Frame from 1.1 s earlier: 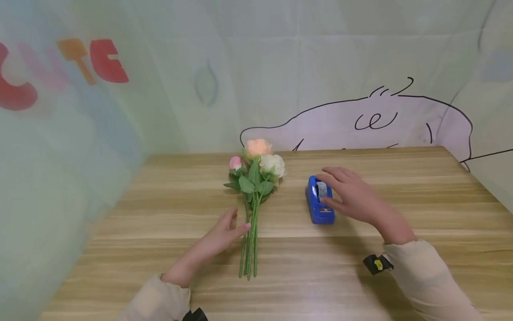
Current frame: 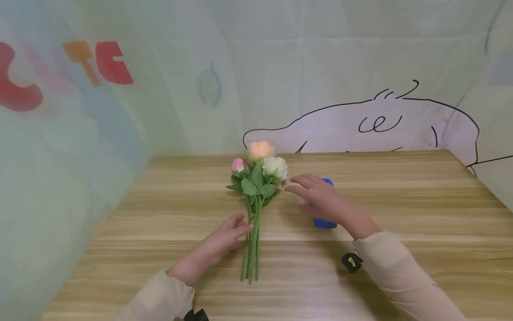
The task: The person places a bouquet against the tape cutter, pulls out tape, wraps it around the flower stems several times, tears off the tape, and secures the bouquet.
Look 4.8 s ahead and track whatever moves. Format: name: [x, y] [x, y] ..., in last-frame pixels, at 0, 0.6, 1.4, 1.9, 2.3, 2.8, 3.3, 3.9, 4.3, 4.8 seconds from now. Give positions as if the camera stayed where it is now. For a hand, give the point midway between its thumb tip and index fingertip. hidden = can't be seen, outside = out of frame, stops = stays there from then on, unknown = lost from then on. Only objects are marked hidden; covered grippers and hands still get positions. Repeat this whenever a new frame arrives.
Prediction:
right hand: [282, 197] [267, 203] [252, 210] [247, 213] [241, 216] [240, 217] stops

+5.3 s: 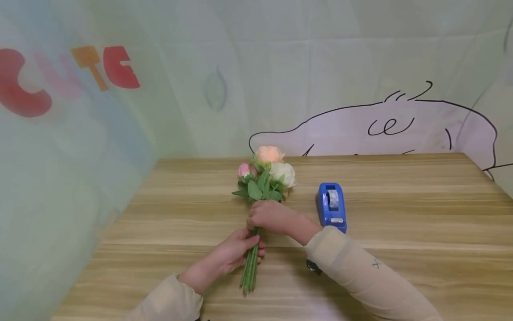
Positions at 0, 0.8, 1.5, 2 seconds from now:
artificial flower bouquet: [262, 196] [267, 189] [273, 180] [285, 175]
left hand: [251, 234] [249, 229] [250, 221] [254, 218]
right hand: [246, 225] [248, 219] [253, 207] [260, 205]

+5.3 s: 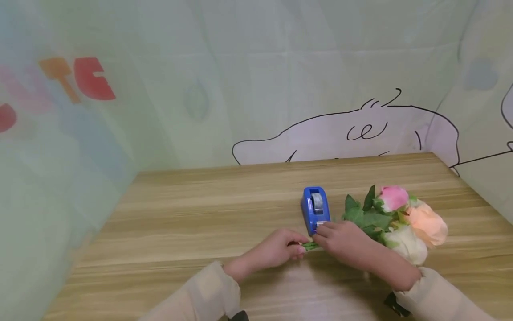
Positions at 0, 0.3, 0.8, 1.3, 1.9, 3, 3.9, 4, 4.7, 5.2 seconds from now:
artificial flower bouquet: [370, 229] [373, 231] [376, 235] [378, 238] [380, 242] [383, 248] [366, 256] stops
left hand: [298, 248] [299, 251] [303, 251] [304, 252] [305, 252] [290, 210] [294, 193] [295, 194] [302, 192] [303, 194]
right hand: [311, 239] [313, 242] [318, 244] [320, 248] [322, 254] [318, 260] [318, 224] [317, 221] [316, 218] [318, 210]

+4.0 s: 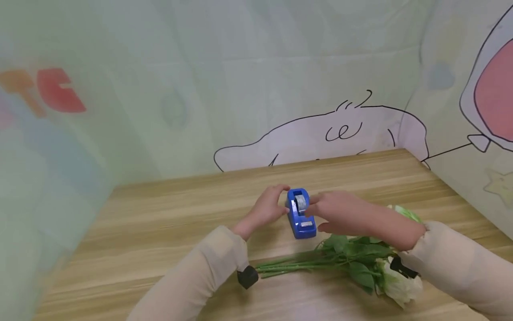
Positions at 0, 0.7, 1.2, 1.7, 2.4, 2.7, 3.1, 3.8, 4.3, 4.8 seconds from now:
strip of clear tape: hidden hidden hidden hidden hidden hidden hidden [304, 213] [303, 213] [305, 224]
right hand: [303, 224] [301, 222] [303, 213] [300, 213] [296, 216] [297, 215] [296, 214] [295, 213] [294, 213] [297, 225]

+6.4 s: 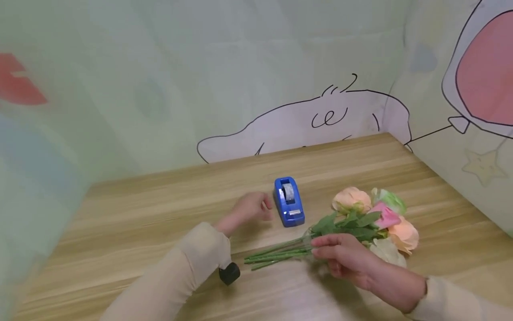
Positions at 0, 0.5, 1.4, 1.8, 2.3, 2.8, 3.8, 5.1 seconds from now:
artificial flower bouquet: [345, 232] [345, 232] [350, 228] [352, 227] [354, 223] [354, 223] [358, 222] [366, 224]
strip of clear tape: [308, 242] [307, 243] [307, 244] [308, 245] [311, 251] [311, 255] [312, 249] [311, 246]
left hand: [264, 211] [287, 250] [289, 255] [292, 258] [295, 258] [296, 257] [296, 257] [298, 251]
right hand: [299, 247] [298, 247] [299, 247] [301, 244] [310, 248] [312, 252] [305, 245] [307, 246]

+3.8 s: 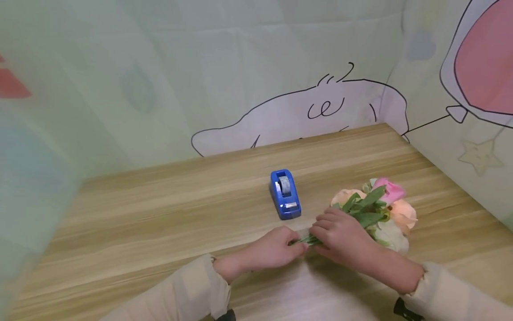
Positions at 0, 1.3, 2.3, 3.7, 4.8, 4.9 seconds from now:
artificial flower bouquet: [353, 218] [360, 220] [366, 225] [365, 223] stops
left hand: [292, 251] [294, 245] [295, 238] [289, 241] stops

